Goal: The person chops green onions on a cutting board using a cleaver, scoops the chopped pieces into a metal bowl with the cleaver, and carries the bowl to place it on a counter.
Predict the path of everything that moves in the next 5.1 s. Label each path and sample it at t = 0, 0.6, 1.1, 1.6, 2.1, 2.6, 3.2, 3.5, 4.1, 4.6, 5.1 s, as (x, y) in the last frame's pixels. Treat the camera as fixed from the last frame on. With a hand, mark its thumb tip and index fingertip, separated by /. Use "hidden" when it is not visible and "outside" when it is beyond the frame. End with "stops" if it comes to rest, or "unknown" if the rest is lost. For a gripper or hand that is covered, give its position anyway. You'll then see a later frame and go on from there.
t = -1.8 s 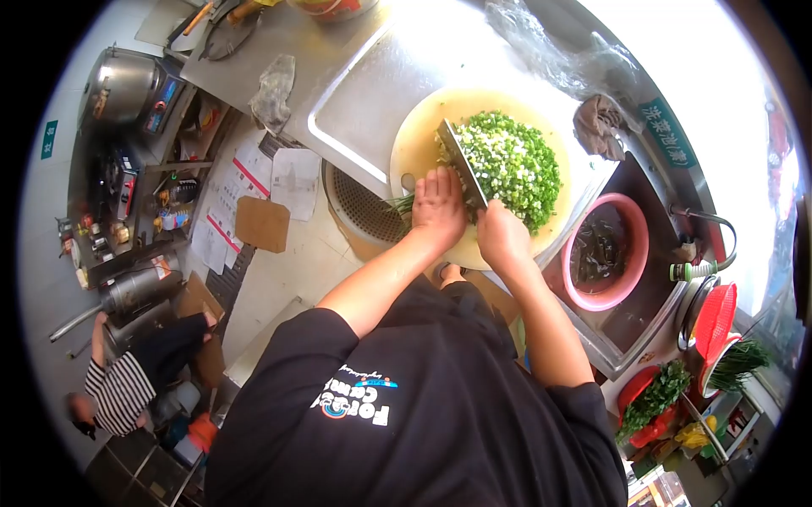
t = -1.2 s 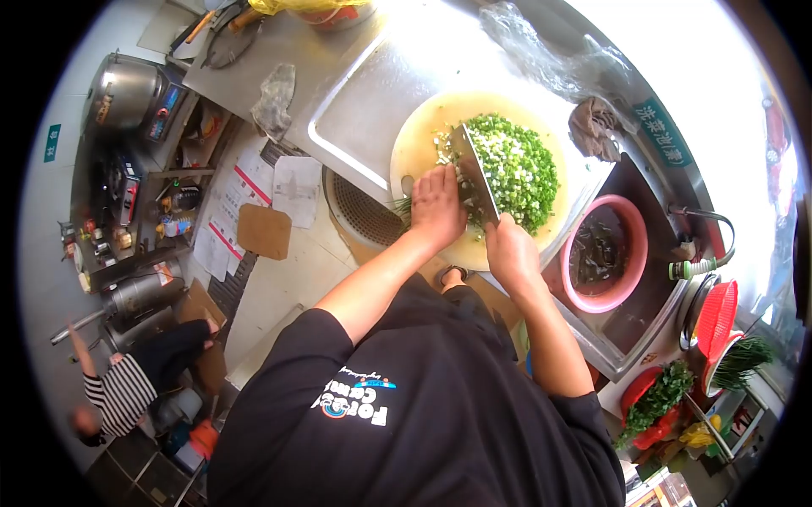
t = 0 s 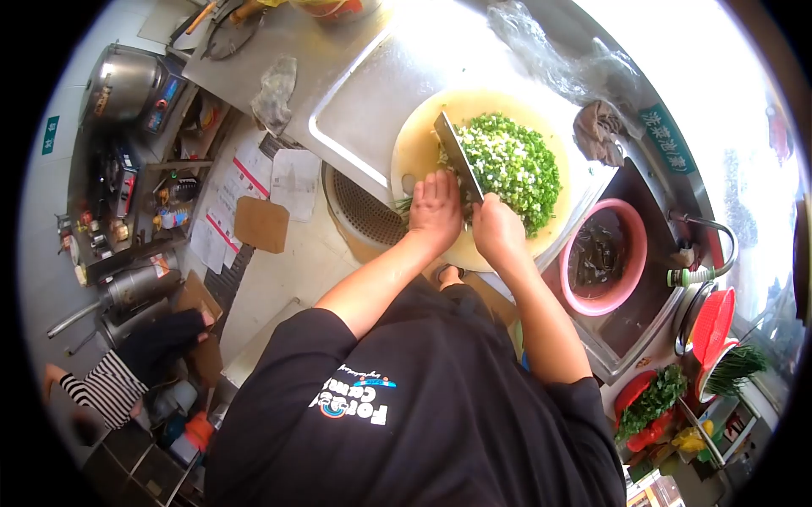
steel cleaver: (458, 157) (475, 173) (474, 169) (475, 167) (474, 167) (459, 156) (457, 167) (464, 163) (469, 194) (468, 189) (464, 181)
bunch of green onion stalks: (407, 204) (407, 205) (449, 194) (457, 191) (458, 190) (457, 194) (458, 197) (460, 199) (460, 197) stops
left hand: (452, 202)/(449, 173) (453, 207)/(449, 166) (438, 209)/(444, 191) (445, 205)/(454, 196) (453, 203)/(447, 197) (453, 196)/(453, 193) (453, 198)/(454, 196) (460, 213)/(457, 202) stops
right hand: (479, 207)/(488, 213) (492, 227)/(500, 232) (493, 222)/(502, 226) (493, 223)/(503, 226) (492, 220)/(503, 225) (481, 211)/(486, 213) (481, 215)/(490, 220) (484, 213)/(493, 217) (500, 255)/(504, 250) (499, 246)/(505, 245) (492, 233)/(501, 238)

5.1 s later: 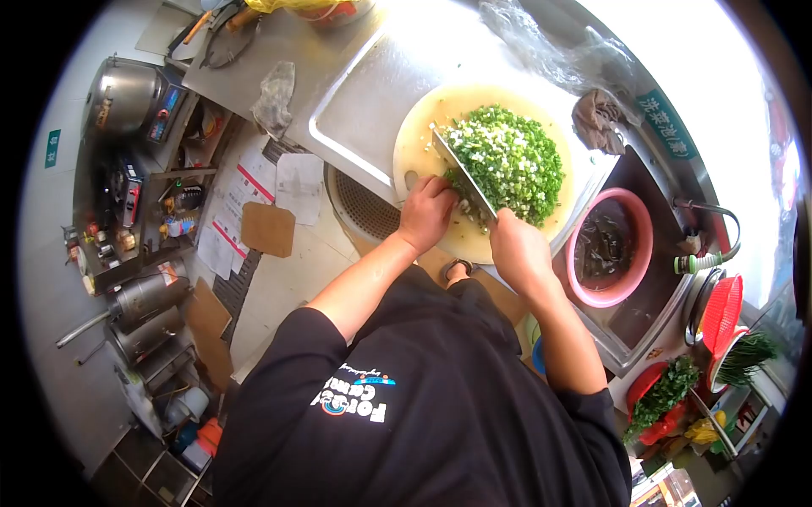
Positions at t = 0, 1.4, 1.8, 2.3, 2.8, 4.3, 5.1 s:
steel cleaver: (464, 174) (465, 177) (461, 156) (474, 180) (462, 164) (446, 168) (464, 170)
right hand: (495, 224)/(504, 229) (493, 229)/(502, 232) (483, 205)/(493, 208) (499, 231)/(509, 236) (492, 213)/(496, 214) (476, 214)/(486, 216) (490, 220)/(497, 223)

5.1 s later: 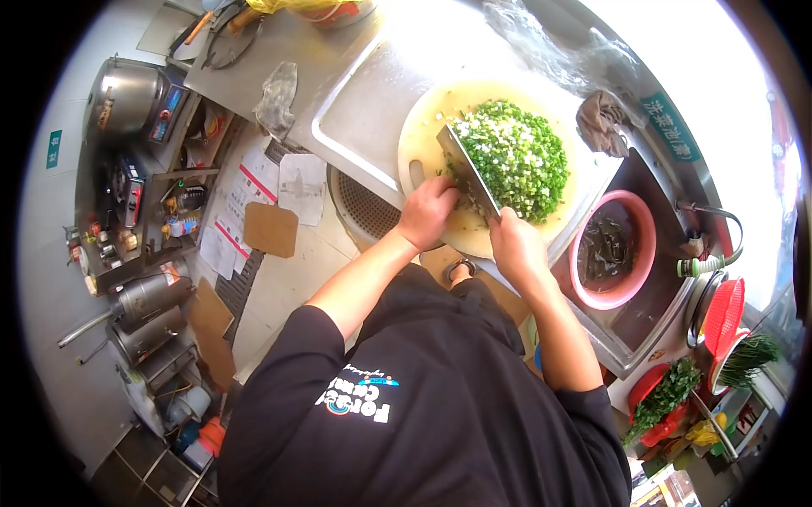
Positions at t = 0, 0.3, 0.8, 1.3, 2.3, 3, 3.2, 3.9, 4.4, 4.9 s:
steel cleaver: (468, 172) (455, 176) (468, 174) (451, 159) (458, 162) (449, 183) (448, 186) (470, 184) (469, 185) (468, 166)
left hand: (450, 201)/(457, 194) (447, 198)/(452, 191) (445, 186)/(445, 180) (445, 197)/(449, 189) (442, 192)/(446, 190) (424, 197)/(428, 193) (420, 195)/(421, 191) (412, 182)/(415, 175) (422, 181)/(421, 173) (365, 135)/(350, 98)
right hand: (494, 222)/(502, 226) (483, 223)/(494, 227) (494, 226)/(504, 228) (477, 206)/(487, 210) (484, 212)/(493, 216) (477, 229)/(486, 232) (478, 234)/(486, 236) (493, 232)/(502, 235) (490, 236)/(497, 239) (494, 233)/(503, 217)

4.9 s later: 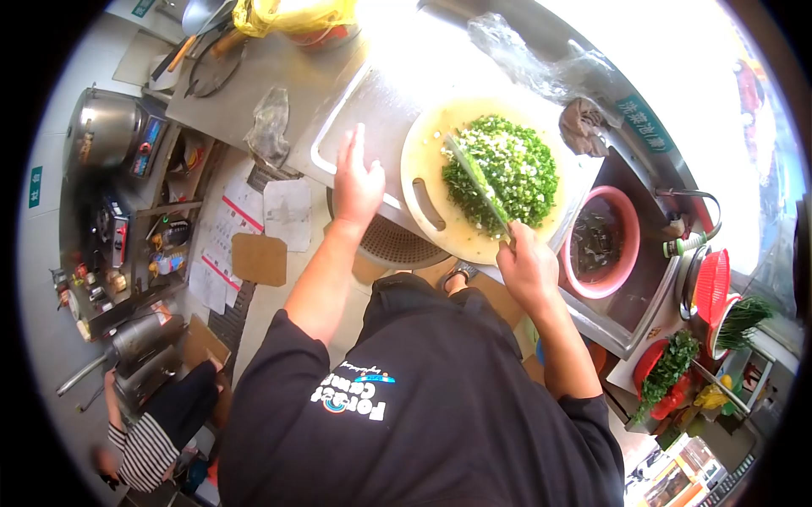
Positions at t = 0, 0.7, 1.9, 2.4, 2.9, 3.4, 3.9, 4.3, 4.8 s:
steel cleaver: (477, 184) (495, 202) (599, 186) (605, 194) (618, 220) (584, 233) (441, 300) (400, 351) (432, 352)
metal bowl: hidden hidden hidden (253, 458) (253, 458) (253, 458) (253, 458) (253, 458) (221, 434)
pile of chopped green onions: (502, 172) (505, 157) (497, 167) (485, 167) (486, 170) (485, 157) stops
left hand: (375, 160)/(358, 124) (544, 244)/(582, 214) (566, 239)/(561, 176) (541, 228)/(561, 182) (518, 205)/(529, 165) (403, 320)/(409, 318) (255, 460)/(258, 453) (250, 455)/(247, 441) (231, 428)/(235, 422)
right hand: (506, 243)/(513, 227) (563, 250)/(566, 248) (602, 232)/(595, 229) (609, 229)/(601, 236) (628, 255)/(620, 262) (602, 266)/(596, 268) (480, 325)/(479, 324) (442, 376)/(444, 381) (461, 382)/(461, 384)

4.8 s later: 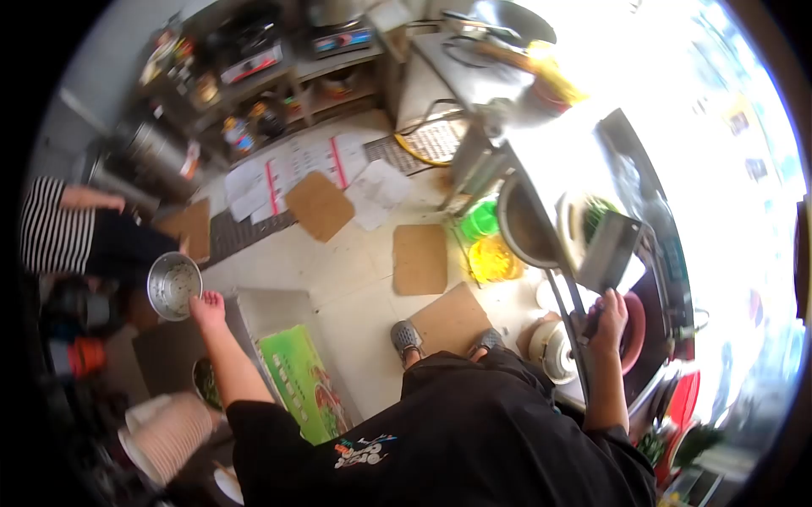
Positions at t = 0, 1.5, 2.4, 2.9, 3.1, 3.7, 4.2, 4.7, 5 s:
steel cleaver: (608, 253) (627, 304) (607, 279) (636, 233) (641, 212) (623, 283) (630, 269) (640, 213) (620, 291)
metal bowl: (174, 285) (580, 184) stops
pile of chopped green onions: (595, 218) (595, 218) (615, 230) (651, 220) (656, 220) (636, 228) (632, 224) (649, 220) (649, 220)
left hand: (192, 292)/(203, 291) (616, 261)/(619, 235) (627, 264)/(628, 255) (638, 207)/(638, 200) (589, 179)/(576, 174) (636, 250)/(640, 236) (643, 253)/(645, 247) (603, 183)/(595, 174) (632, 239)/(636, 231)
right hand: (611, 288)/(606, 295) (624, 324)/(619, 329) (608, 293)/(604, 299) (638, 249)/(637, 262) (644, 227)/(642, 239) (619, 301)/(616, 306) (629, 286)/(626, 292) (642, 239)/(638, 248) (618, 312)/(615, 316)

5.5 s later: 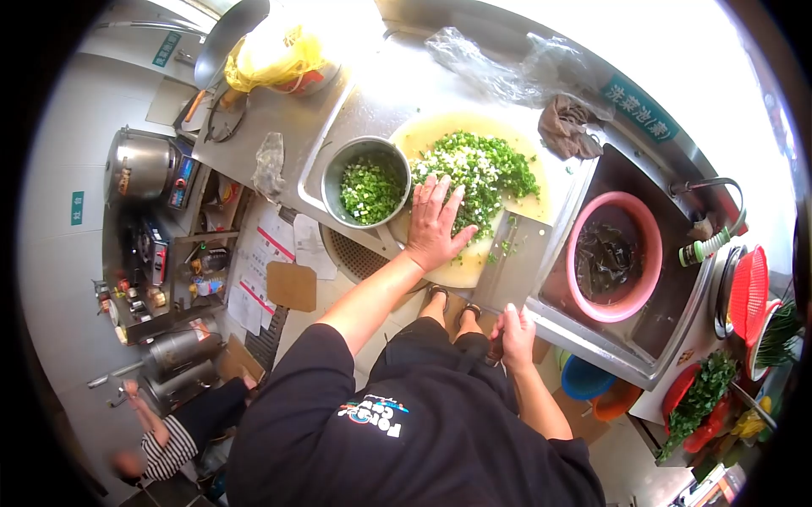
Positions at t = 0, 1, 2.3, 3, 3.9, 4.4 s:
steel cleaver: (513, 262) (395, 215) (514, 221) (542, 242) (410, 211) (511, 215)
pile of chopped green onions: (472, 180) (453, 182) (445, 175) (466, 169) (443, 166) (445, 180)
left hand: (475, 229)/(461, 188) (377, 163)/(373, 157) (511, 182)/(512, 173) (471, 185)/(466, 163) (397, 168)/(390, 159) (405, 162)/(394, 140)
right hand: (509, 304)/(503, 311) (414, 241)/(425, 265) (524, 260)/(525, 276) (546, 283)/(543, 293) (429, 254)/(432, 269) (524, 266)/(521, 279)

